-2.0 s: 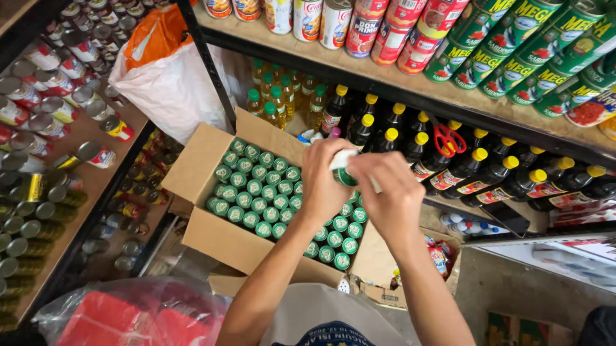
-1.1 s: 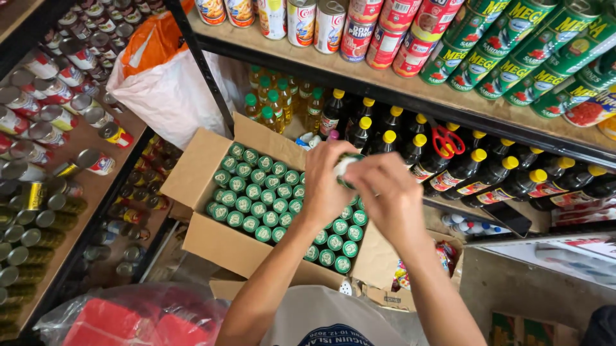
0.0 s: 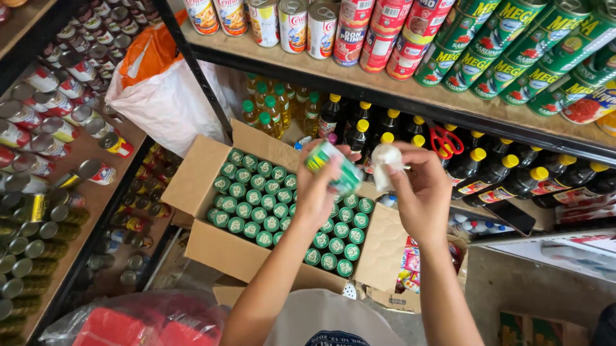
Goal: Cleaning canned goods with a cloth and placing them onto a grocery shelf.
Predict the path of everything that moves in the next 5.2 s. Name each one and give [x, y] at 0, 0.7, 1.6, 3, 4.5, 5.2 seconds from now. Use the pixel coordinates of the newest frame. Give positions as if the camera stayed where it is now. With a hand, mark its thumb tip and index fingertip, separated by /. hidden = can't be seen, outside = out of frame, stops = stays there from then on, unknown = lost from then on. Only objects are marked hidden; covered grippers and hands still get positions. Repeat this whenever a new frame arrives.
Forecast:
white wiping cloth: [385, 163] [331, 194] [373, 198] [495, 117] [496, 110] [497, 110]
green Mega sardine can: [334, 167] [335, 166] [355, 175] outside outside outside
left hand: [342, 160]/[329, 143] [316, 147]/[344, 156] [339, 151]/[364, 162] outside outside outside
right hand: [389, 166]/[396, 160] [344, 189]/[332, 188] [394, 196]/[377, 198] [503, 123]/[499, 116] [506, 114]/[503, 109] [507, 115]/[503, 111]

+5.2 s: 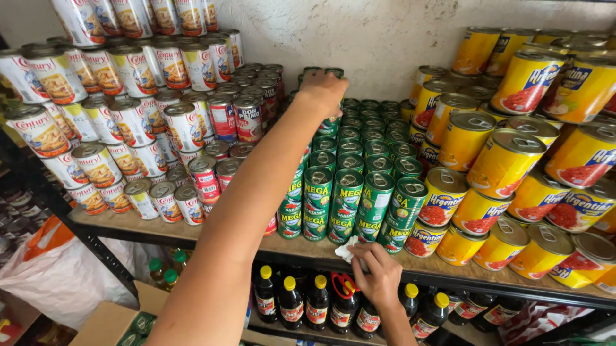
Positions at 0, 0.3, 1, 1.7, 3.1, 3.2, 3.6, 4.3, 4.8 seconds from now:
white wiping cloth: [346, 250] [347, 251] [315, 264] outside [164, 338] [169, 344] outside outside outside
green Mega sardine can: hidden hidden hidden outside outside outside outside outside [204, 344]
left hand: [339, 115]/[339, 93] [326, 104]/[341, 91] [289, 243]/[294, 233] outside [159, 345]/[174, 331] [161, 337]/[188, 332] [198, 337]/[221, 331] [190, 335]/[217, 316] [177, 335]/[212, 320]
right hand: [356, 253]/[350, 251] [356, 254]/[352, 251] [323, 260]/[325, 256] outside outside/[151, 345] outside outside outside outside

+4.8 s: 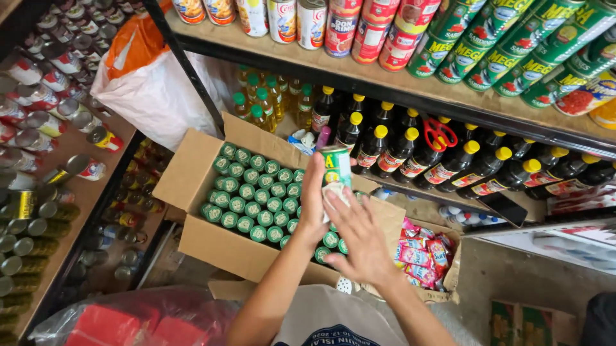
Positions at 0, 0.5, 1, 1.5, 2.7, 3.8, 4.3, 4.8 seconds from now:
white wiping cloth: [334, 196] [340, 165] [348, 153] [326, 198] [333, 202] [333, 190] [353, 161] [337, 187]
green Mega sardine can: [336, 170] [335, 183] [342, 194] [332, 172] [344, 177] [342, 175] [345, 195] [347, 175]
left hand: [314, 158]/[338, 151] [322, 162]/[349, 154] [337, 159]/[352, 159] [315, 156]/[330, 149] [326, 159]/[347, 162] [330, 161]/[347, 156] [340, 162]/[357, 165] [335, 155]/[357, 161]
right hand: [324, 267]/[325, 204] [333, 225]/[332, 170] [341, 231]/[340, 164] [320, 275]/[317, 207] [327, 253]/[332, 195] [331, 257]/[332, 199] [349, 216]/[349, 163] [333, 253]/[333, 195]

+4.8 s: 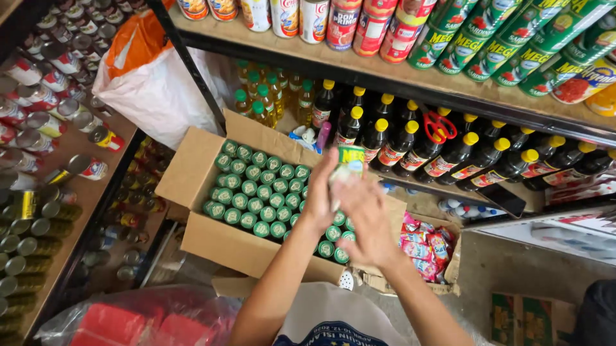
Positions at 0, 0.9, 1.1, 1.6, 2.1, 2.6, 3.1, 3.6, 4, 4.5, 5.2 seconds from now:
white wiping cloth: [339, 180] [340, 171] [330, 183] [328, 196] [355, 160] [368, 158] [370, 183] [357, 190] [365, 186] [366, 176] [371, 180]
green Mega sardine can: [348, 167] [345, 182] [342, 167] [340, 169] [350, 190] [356, 204] [350, 184] [347, 180] [354, 186] [356, 179] [354, 180]
left hand: [337, 147]/[358, 153] [330, 152]/[349, 161] [328, 151]/[361, 159] [320, 155]/[347, 161] [343, 150]/[365, 155] [350, 175]/[376, 175] [372, 193]/[363, 162] [361, 187]/[360, 160] [365, 191]/[370, 168] [369, 183]/[373, 159] [363, 180]/[366, 160]
right hand: [337, 245]/[336, 188] [345, 216]/[336, 171] [336, 240]/[328, 191] [335, 245]/[322, 199] [361, 215]/[349, 166] [378, 186]/[363, 149] [376, 196]/[363, 192] [370, 194]/[354, 196] [374, 193]/[363, 188] [374, 182]/[363, 177] [381, 191]/[371, 181]

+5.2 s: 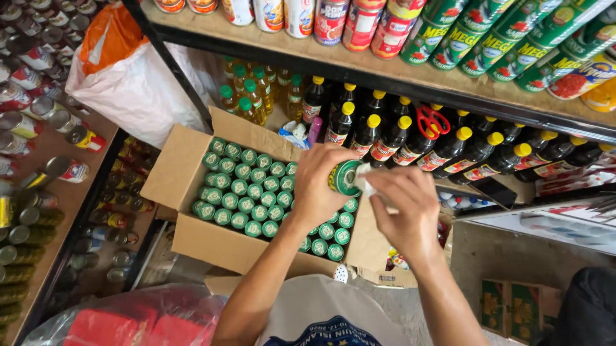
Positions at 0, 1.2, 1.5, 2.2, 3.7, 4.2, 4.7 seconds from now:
white wiping cloth: [365, 179] [407, 181] [515, 116] [483, 94] [351, 146] [304, 177] [299, 189]
green Mega sardine can: [346, 178] [388, 180] [436, 128] outside hidden hidden hidden
left hand: [356, 178]/[359, 158] [400, 187]/[406, 162] [452, 149]/[428, 111] outside [323, 168]/[324, 161] [216, 185]/[211, 179] [209, 155]/[208, 146]
right hand: [375, 190]/[365, 180] [411, 188]/[407, 180] [509, 121]/[513, 116] [483, 99]/[487, 92] [350, 152]/[353, 145] [305, 181]/[307, 175] [300, 191]/[303, 190]

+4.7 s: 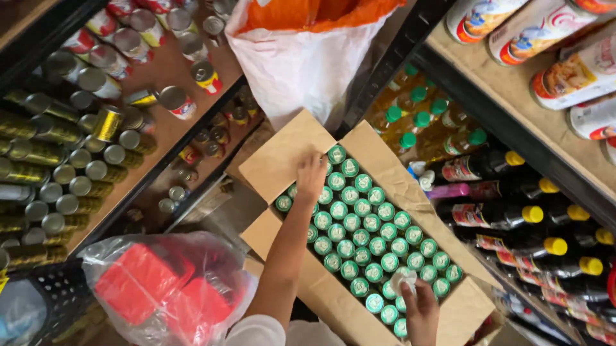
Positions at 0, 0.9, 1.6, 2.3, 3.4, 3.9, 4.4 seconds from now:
white wiping cloth: [404, 281] outside outside outside outside outside outside
green Mega sardine can: [320, 167] [447, 314] outside outside outside outside outside
left hand: [318, 167]/[323, 156] [455, 294]/[443, 266] outside outside outside outside outside
right hand: [406, 286]/[407, 283] outside outside outside outside outside outside

